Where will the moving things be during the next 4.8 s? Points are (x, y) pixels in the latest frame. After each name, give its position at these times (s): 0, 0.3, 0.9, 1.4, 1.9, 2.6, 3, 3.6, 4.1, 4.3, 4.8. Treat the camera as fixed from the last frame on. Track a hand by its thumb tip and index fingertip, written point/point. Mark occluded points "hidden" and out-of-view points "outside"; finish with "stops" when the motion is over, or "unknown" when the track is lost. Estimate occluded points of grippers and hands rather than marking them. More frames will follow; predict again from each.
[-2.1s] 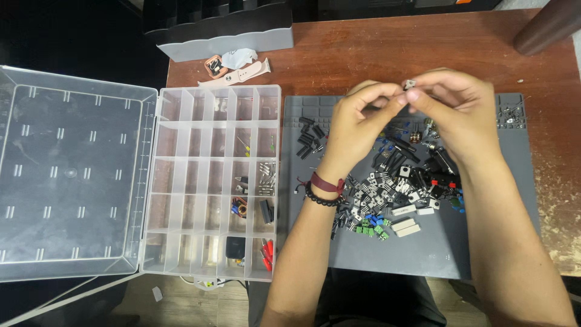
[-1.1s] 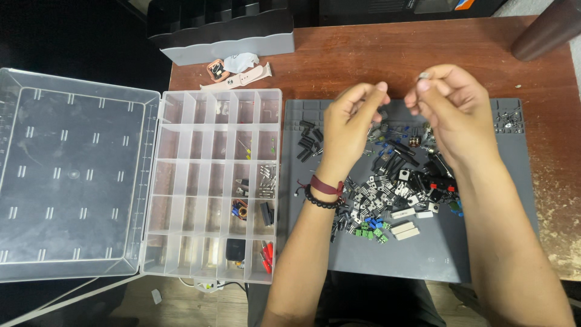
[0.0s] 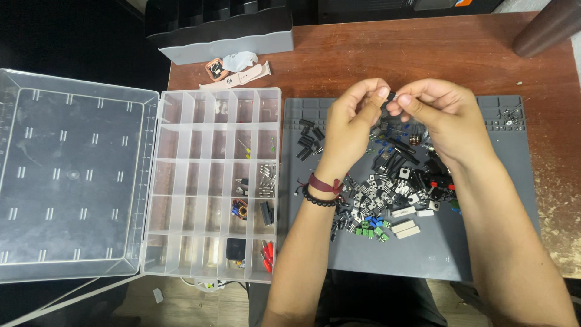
black three-legged transistor with metal tab: (390, 96) (386, 94) (387, 93) (400, 89) (399, 94) (398, 91) (397, 92) (397, 91) (391, 93) (395, 92) (399, 95)
left hand: (384, 91)/(390, 90) (379, 89)/(384, 87) (381, 86)/(383, 82) (394, 93)/(397, 87) (391, 96)/(397, 91) (389, 94)/(394, 90) (388, 94)/(396, 96) (390, 95)/(395, 89) (384, 93)/(390, 88) (388, 96)/(395, 94) (401, 100)/(400, 90)
right hand: (398, 99)/(396, 98) (400, 97)/(390, 95) (389, 102)/(394, 95) (405, 89)/(413, 89) (402, 97)/(408, 91) (405, 92)/(404, 91) (401, 100)/(406, 81) (401, 92)/(408, 93) (390, 108)/(395, 83) (401, 92)/(402, 84) (395, 100)/(393, 90)

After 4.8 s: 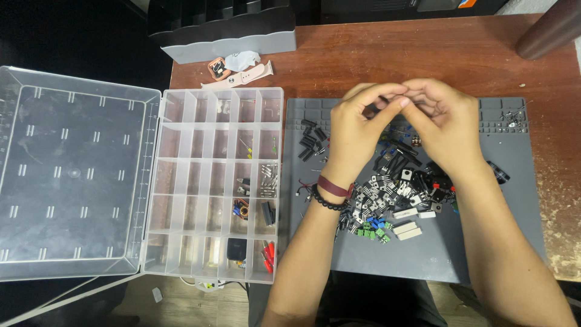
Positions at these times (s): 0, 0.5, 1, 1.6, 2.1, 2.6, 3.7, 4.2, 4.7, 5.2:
black three-legged transistor with metal tab: (402, 96) (399, 100) (396, 94) (401, 92) (408, 97) (402, 93) (407, 91) (401, 93) (414, 93) (409, 101)
left hand: (404, 100)/(404, 91) (403, 104)/(392, 100) (390, 93)/(392, 91) (396, 92)/(395, 89) (401, 98)/(404, 90) (395, 90)/(395, 87) (404, 93)/(401, 83) (399, 90)/(393, 84) (401, 91)/(411, 80) (405, 94)/(410, 92)
right hand: (399, 101)/(397, 91) (396, 107)/(401, 78) (397, 98)/(400, 91) (398, 96)/(399, 94) (411, 100)/(413, 115) (395, 103)/(402, 93) (411, 92)/(395, 105) (409, 95)/(396, 97) (421, 86)/(404, 99) (409, 91)/(401, 103)

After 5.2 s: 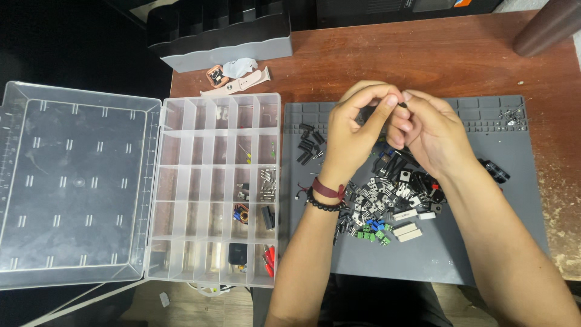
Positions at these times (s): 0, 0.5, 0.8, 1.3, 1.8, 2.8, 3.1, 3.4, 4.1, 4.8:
black three-legged transistor with metal tab: (402, 104) (396, 92) (402, 96) (412, 103) (416, 100) (394, 94) stops
left hand: (397, 97)/(402, 95) (396, 98)/(390, 84) (396, 100)/(390, 86) (402, 102)/(407, 96) (408, 108)/(407, 102) (389, 92)/(389, 86) (387, 91)/(391, 89) stops
right hand: (403, 94)/(395, 106) (401, 95)/(389, 107) (401, 94)/(392, 111) (413, 98)/(425, 120) (425, 81)/(422, 126) (393, 97)/(392, 89) (408, 91)/(397, 91) (395, 99)/(402, 88) stops

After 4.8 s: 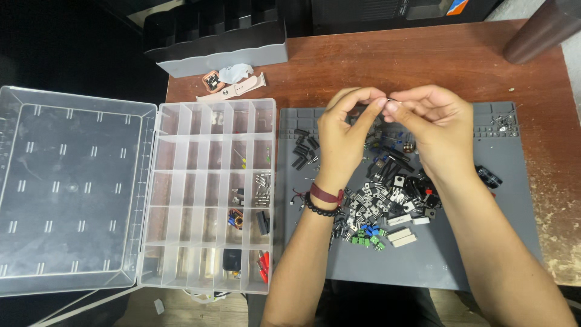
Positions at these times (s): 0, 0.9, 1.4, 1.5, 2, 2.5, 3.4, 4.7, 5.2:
black three-legged transistor with metal tab: (389, 100) (391, 100) (388, 105) (389, 105) (398, 102) (399, 95) (393, 101) (384, 114) (242, 183)
left hand: (381, 100)/(383, 99) (382, 100)/(388, 96) (378, 102)/(385, 99) (378, 104)/(383, 101) (387, 105)/(394, 106) (386, 104)/(393, 108) (384, 104)/(389, 99) (366, 101)/(365, 113) (374, 105)/(368, 118)
right hand: (387, 109)/(394, 97) (394, 102)/(398, 96) (384, 121)/(391, 99) (384, 116)/(387, 100) (400, 99)/(401, 101) (400, 98)/(401, 89) (397, 107)/(398, 100) (380, 119)/(384, 109) (237, 203)/(240, 209)

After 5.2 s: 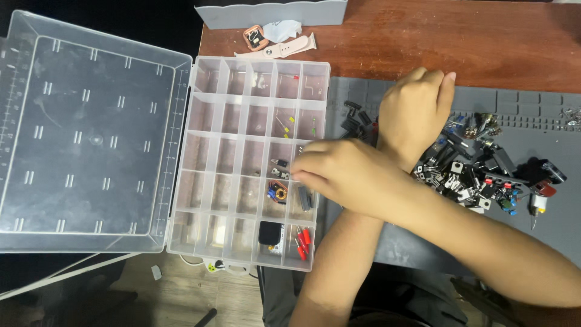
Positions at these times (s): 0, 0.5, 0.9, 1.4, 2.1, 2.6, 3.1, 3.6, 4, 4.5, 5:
tiny component with thin wire leads: hidden hidden hidden hidden hidden (465, 74) (468, 74) (467, 70) (494, 67) (478, 72) (475, 75)
left hand: (453, 79)/(436, 94) (438, 88)/(446, 67) (408, 49)/(413, 65) (427, 51)/(427, 70) (433, 57)/(432, 75) (464, 80)/(466, 83) (463, 84)/(469, 76) (470, 84)/(464, 62) (464, 82)/(470, 72) (476, 82)/(484, 65) (469, 83)/(470, 72)
right hand: (297, 172)/(299, 179) (400, 107)/(387, 110) (422, 136)/(417, 128) (393, 167)/(386, 157) (438, 109)/(429, 87) (463, 81)/(470, 73) (467, 76)/(476, 70) (468, 77)/(467, 63) (503, 61)/(495, 59) (471, 77)/(487, 69) (481, 69)/(484, 74)

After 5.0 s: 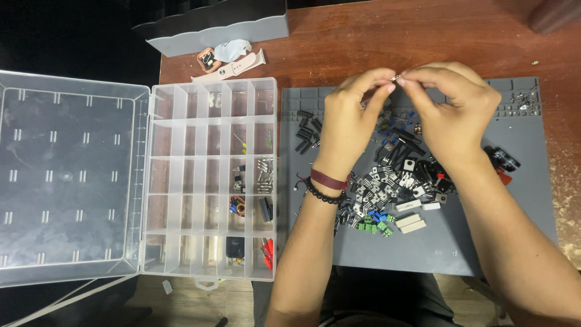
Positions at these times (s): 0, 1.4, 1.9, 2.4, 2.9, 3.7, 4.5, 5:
tiny component with thin wire leads: (396, 78) (397, 76) (396, 78) (398, 74) (402, 79) (404, 78) (402, 71) (409, 71)
left hand: (391, 87)/(392, 76) (386, 83)/(387, 77) (394, 89)/(396, 80) (393, 87)/(396, 81) (397, 85)/(399, 75) (396, 85)/(400, 81) (396, 80)/(396, 74) (402, 83)/(402, 73)
right hand: (401, 71)/(403, 77) (400, 82)/(402, 73) (397, 79)/(400, 74) (397, 80)/(403, 67) (405, 79)/(394, 85) (406, 75)/(405, 96) (403, 76)/(402, 65) (409, 73)/(412, 71)

